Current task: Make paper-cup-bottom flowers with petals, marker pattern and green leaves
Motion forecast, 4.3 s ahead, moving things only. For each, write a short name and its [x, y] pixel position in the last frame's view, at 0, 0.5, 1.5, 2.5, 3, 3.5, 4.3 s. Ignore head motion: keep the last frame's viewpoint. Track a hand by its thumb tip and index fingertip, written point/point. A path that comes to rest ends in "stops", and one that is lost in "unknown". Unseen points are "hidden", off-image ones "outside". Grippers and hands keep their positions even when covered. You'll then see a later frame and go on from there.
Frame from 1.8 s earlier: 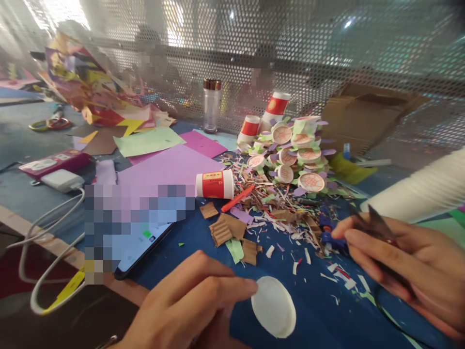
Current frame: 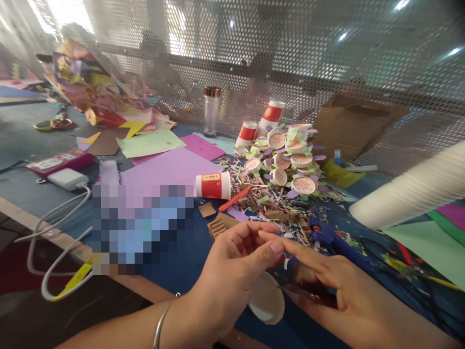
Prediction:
white paper cup bottom: [267, 299] [267, 299] [267, 298] [263, 272] [261, 264] [270, 280] [253, 254]
dark thread snips: [308, 291] [308, 287] [307, 266] [304, 264] [304, 261] [300, 260] [302, 258]
left hand: [292, 239]/[281, 230] [291, 245]/[283, 233] [265, 323]/[270, 285] [260, 277]/[259, 267] [280, 292]/[269, 241] [268, 267]/[268, 259] [260, 271]/[241, 226]
right hand: [286, 294]/[259, 238] [283, 291]/[257, 238] [279, 268]/[277, 269] [269, 267]/[273, 271] [271, 266]/[274, 265] [271, 268]/[274, 269] [276, 252]/[270, 243]

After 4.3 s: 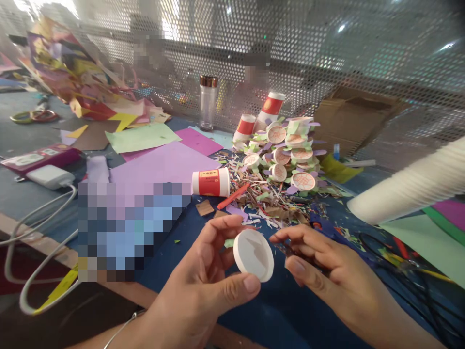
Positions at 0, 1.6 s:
dark thread snips: [307, 260] [291, 265]
left hand: [265, 278]/[242, 226] [88, 222]/[101, 204]
right hand: [280, 254]/[272, 243] [270, 268]/[267, 261]

